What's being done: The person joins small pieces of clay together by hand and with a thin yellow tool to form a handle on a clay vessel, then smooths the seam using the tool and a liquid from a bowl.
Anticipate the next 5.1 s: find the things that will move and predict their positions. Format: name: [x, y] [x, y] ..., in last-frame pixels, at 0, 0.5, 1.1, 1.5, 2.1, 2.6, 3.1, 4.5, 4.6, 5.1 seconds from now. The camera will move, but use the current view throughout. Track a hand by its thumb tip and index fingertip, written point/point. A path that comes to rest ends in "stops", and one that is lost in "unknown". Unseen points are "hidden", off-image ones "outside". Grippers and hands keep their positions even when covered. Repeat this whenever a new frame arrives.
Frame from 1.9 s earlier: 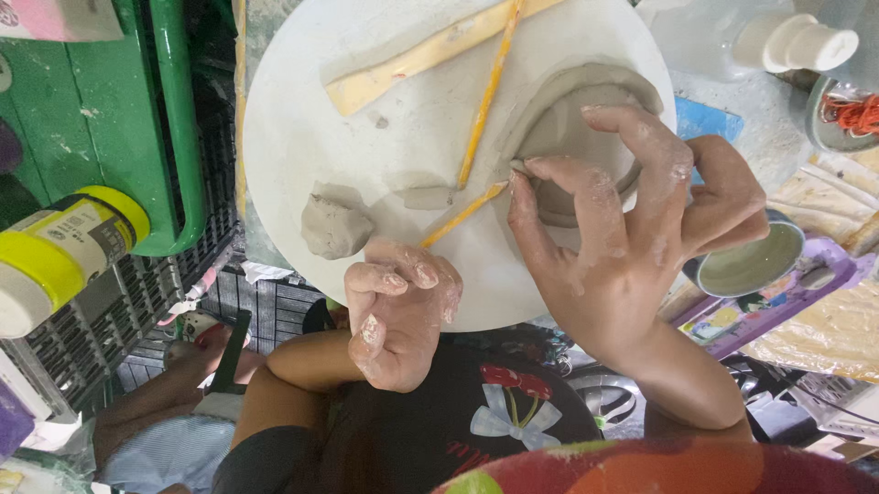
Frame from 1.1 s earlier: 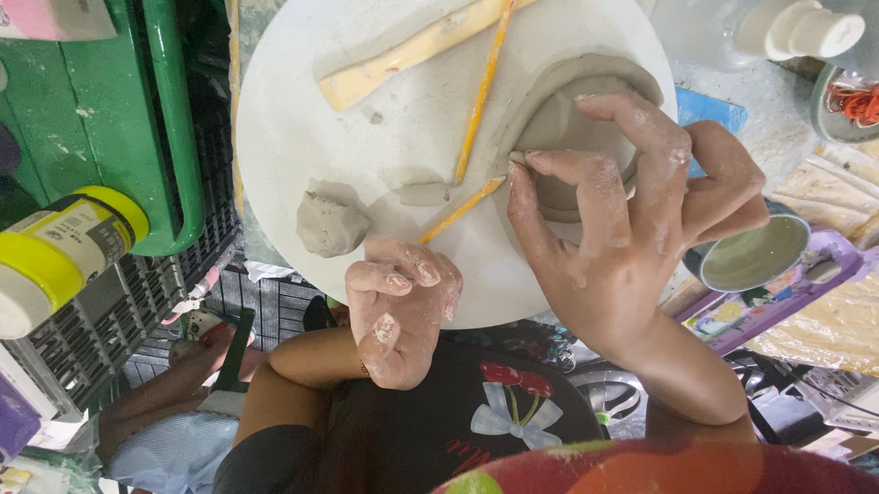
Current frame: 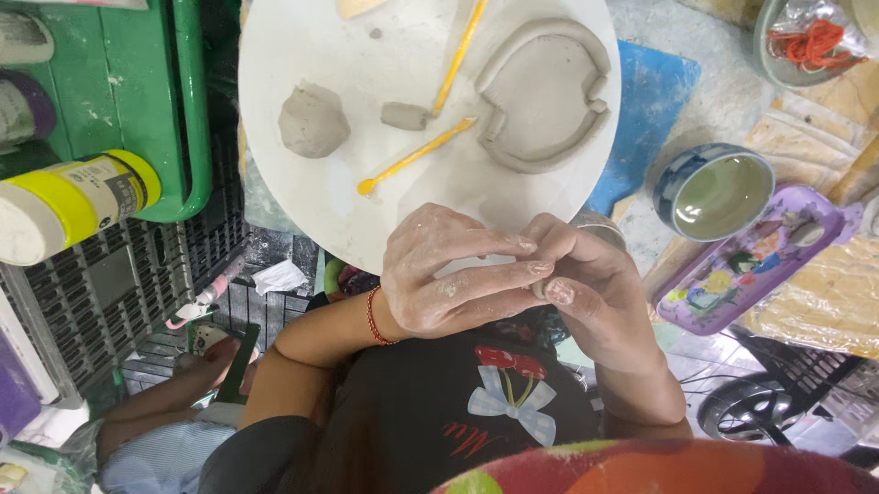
yellow sculpting tool with rounded tip: [416, 155] [416, 155] [421, 163] [511, 197] [623, 267] [631, 272] [622, 289] [653, 291] [659, 280] [650, 272]
tiny gray clay piece: [540, 288] [480, 261] [555, 297] [556, 295] [534, 257] [529, 276] [523, 285] [522, 273] [526, 276] [532, 277]
left hand: [544, 286]/[533, 267] [483, 273]/[474, 247] [536, 296]/[545, 261] [528, 287]/[536, 260] [509, 250]/[520, 217] [516, 283]/[527, 259] [518, 297]/[528, 267] [516, 284]/[519, 258] [517, 287]/[523, 260] [516, 294]/[531, 260]
right hand: [552, 284]/[538, 282] [560, 245]/[567, 223] [453, 168]/[430, 145] [522, 206]/[536, 186] [637, 277]/[640, 269] [651, 269]/[646, 261] [634, 288]/[644, 271] [679, 286]/[667, 270] [678, 284]/[668, 264] [660, 270]/[659, 251]

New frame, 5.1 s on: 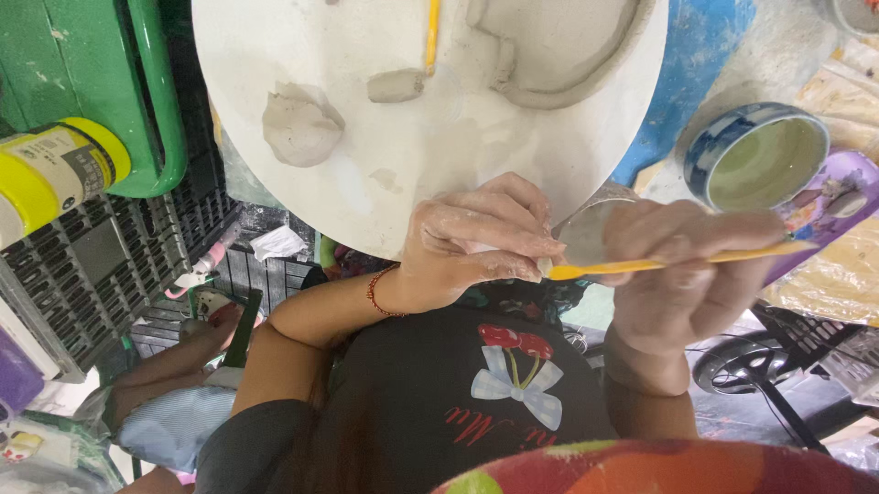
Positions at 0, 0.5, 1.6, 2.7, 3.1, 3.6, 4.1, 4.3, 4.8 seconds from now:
yellow sculpting tool with rounded tip: [680, 261] [655, 249] [666, 269] [545, 228] stops
left hand: [526, 283]/[544, 247] [530, 282]/[543, 244] [521, 278]/[526, 247] [447, 85]/[490, 31] [447, 78]/[486, 31] [441, 66]/[475, 25] [441, 53]/[472, 20] [433, 48]/[467, 17] [430, 60]/[465, 27]
right hand: [696, 262]/[692, 237] [676, 257]/[666, 241] [695, 269]/[686, 250] [530, 223]/[544, 212] [530, 226]/[546, 215] [523, 230]/[542, 218] stops

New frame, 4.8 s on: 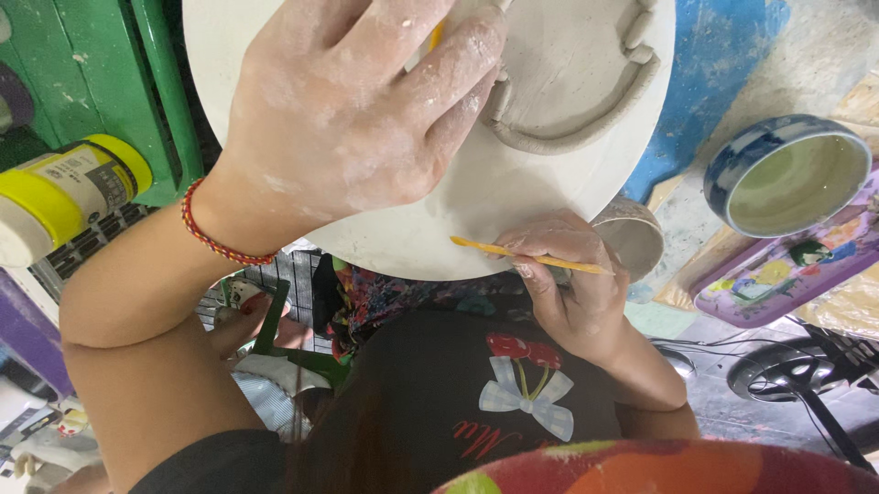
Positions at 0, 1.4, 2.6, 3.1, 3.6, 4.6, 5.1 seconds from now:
yellow sculpting tool with rounded tip: [533, 257] [600, 244] [552, 261] [545, 295] [641, 256] [628, 147] [531, 116]
round white turntable: [429, 66] [438, 66] [440, 64] [444, 38] [411, 56] [440, 80] [431, 52]
shallow gray clay dish: [566, 59] [566, 59] [566, 59] [564, 8] [531, 138] [451, 213] [437, 196]
left hand: [406, 91]/[438, 58] [388, 86]/[430, 23] [356, 10]/outside outside [578, 74]/outside [389, 218]/[371, 167] [426, 204]/[414, 161]
right hand: [514, 255]/[531, 243] [589, 239]/[608, 223] [536, 258]/[550, 246] [538, 288]/[546, 284] [650, 261]/[669, 253] [640, 158]/[648, 161] [494, 180]/[505, 167]

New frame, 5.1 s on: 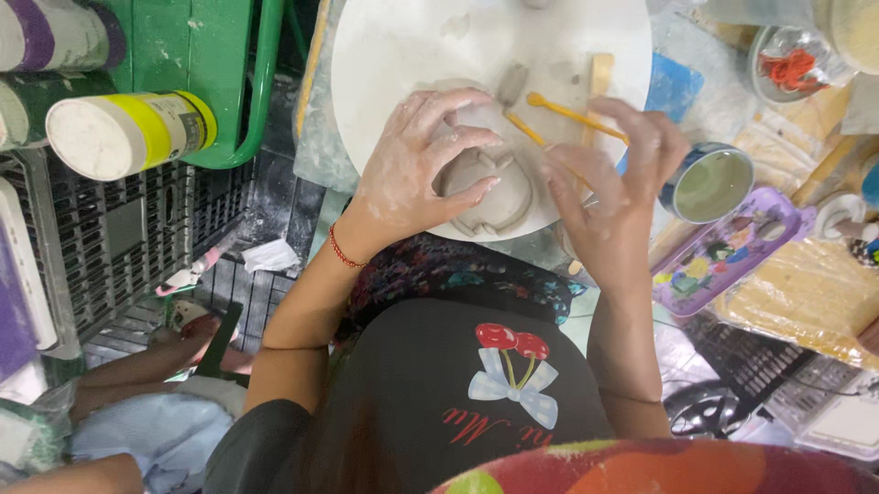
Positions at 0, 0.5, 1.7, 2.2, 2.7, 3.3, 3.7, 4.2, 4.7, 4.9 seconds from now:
left hand: [489, 184]/[492, 144] [486, 176]/[482, 156] [451, 169]/[480, 119] [472, 165]/[475, 117] [467, 161]/[470, 129] [469, 160]/[469, 129] [478, 169]/[494, 135] [483, 165]/[495, 129] stops
right hand: [544, 170]/[558, 157] [499, 182]/[505, 153] [491, 170]/[505, 152] [496, 166]/[511, 159] [493, 163]/[507, 152] [486, 163]/[505, 160] [504, 187]/[522, 158] [503, 173]/[513, 158] stops

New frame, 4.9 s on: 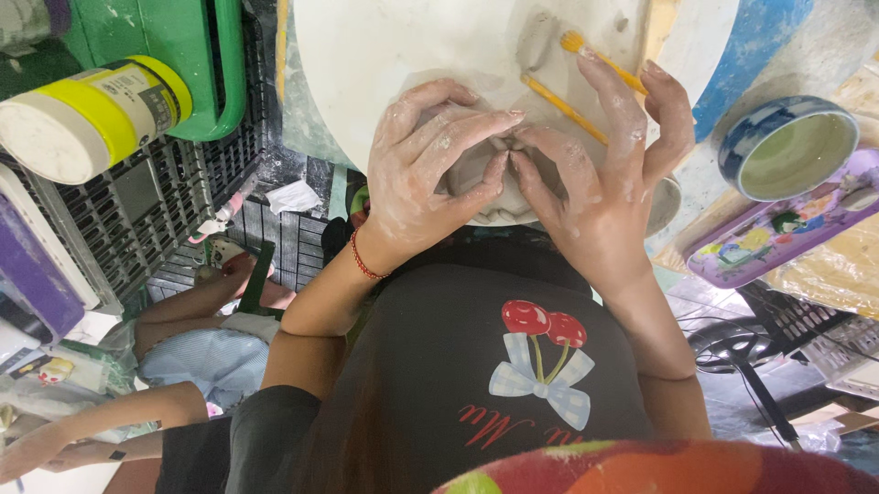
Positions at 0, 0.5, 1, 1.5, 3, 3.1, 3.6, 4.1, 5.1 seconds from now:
left hand: [495, 155]/[512, 114] [498, 153]/[507, 101] [500, 155]/[500, 98] [496, 154]/[497, 97] [480, 168]/[498, 129] [477, 167]/[497, 130] [434, 123]/[437, 101] [452, 119]/[459, 85] [524, 80]/[513, 45]
right hand: [526, 161]/[536, 142] [532, 157]/[545, 129] [531, 166]/[563, 125] [529, 169]/[559, 133] [544, 157]/[553, 131] [562, 153]/[563, 131] [586, 124]/[610, 112] [615, 96]/[629, 76] [561, 59]/[560, 38]

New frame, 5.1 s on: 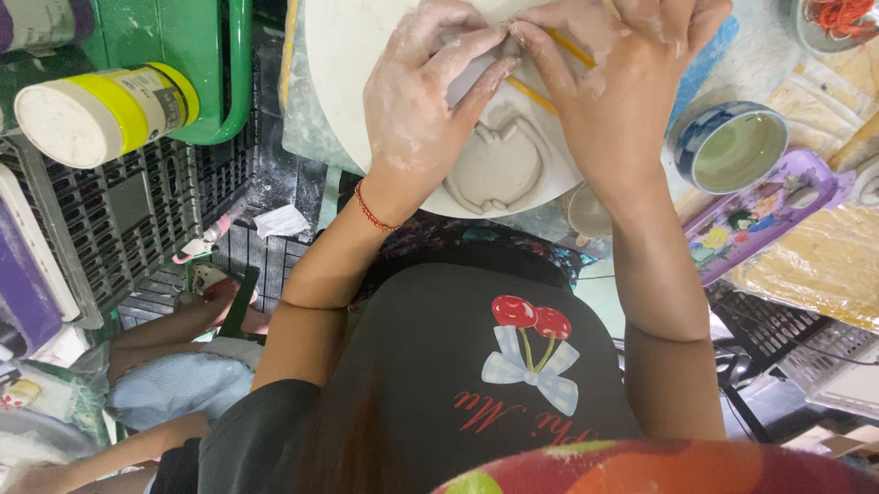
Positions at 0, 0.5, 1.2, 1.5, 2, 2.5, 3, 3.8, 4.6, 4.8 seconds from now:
short gray clay roll: [514, 37] [511, 41] [516, 48] [514, 47] [510, 18] stops
tiny gray clay bit: hidden hidden hidden [526, 49] [552, 93] [529, 181] [556, 74] [599, 163] [626, 260] [629, 257]
left hand: [506, 68]/[496, 35] [504, 71]/[498, 28] [505, 66]/[500, 39] [507, 69]/[503, 39] [503, 103]/[509, 66] [516, 186]/[525, 172] [426, 67]/[435, 43] [536, 177]/[545, 131] [600, 269]/[619, 250] [601, 264]/[625, 244]
right hand: [537, 47]/[535, 28] [534, 52]/[541, 40] [553, 66]/[557, 46] [547, 63]/[554, 49] [560, 98]/[578, 86] [536, 199]/[537, 181] [571, 109]/[568, 87] [595, 157]/[621, 155] [675, 225]/[694, 199] [668, 205]/[688, 180]

